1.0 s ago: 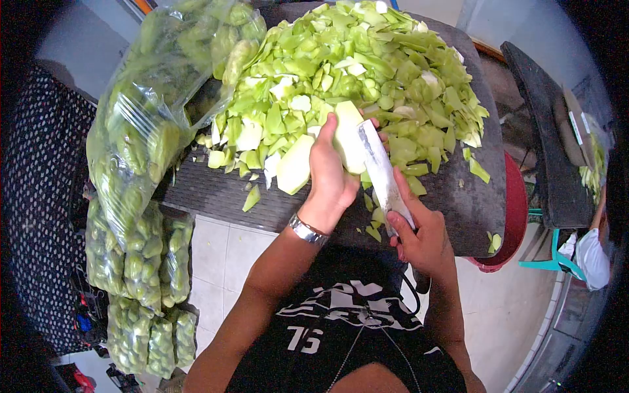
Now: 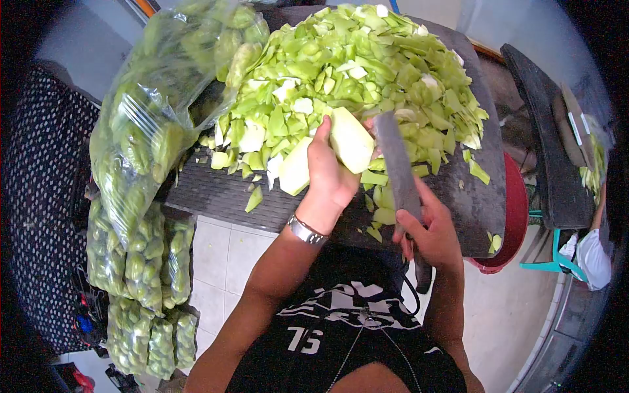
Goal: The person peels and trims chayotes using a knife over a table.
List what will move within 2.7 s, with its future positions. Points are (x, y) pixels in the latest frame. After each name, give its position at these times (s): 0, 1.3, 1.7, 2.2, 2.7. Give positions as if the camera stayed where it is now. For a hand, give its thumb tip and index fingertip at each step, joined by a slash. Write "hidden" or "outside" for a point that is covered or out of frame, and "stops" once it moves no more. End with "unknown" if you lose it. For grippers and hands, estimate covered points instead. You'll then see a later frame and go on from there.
peeled chayote: (351, 140) (345, 144) (346, 148) (352, 151) (347, 158)
kitchen knife: (405, 195) (362, 195) (365, 191) (358, 192) (360, 194)
left hand: (325, 116)/(357, 112) (317, 123)/(353, 124) (308, 125)/(349, 130) (307, 123)/(352, 123) (318, 135)/(344, 134)
right hand: (401, 216)/(405, 175) (375, 230)/(370, 197) stops

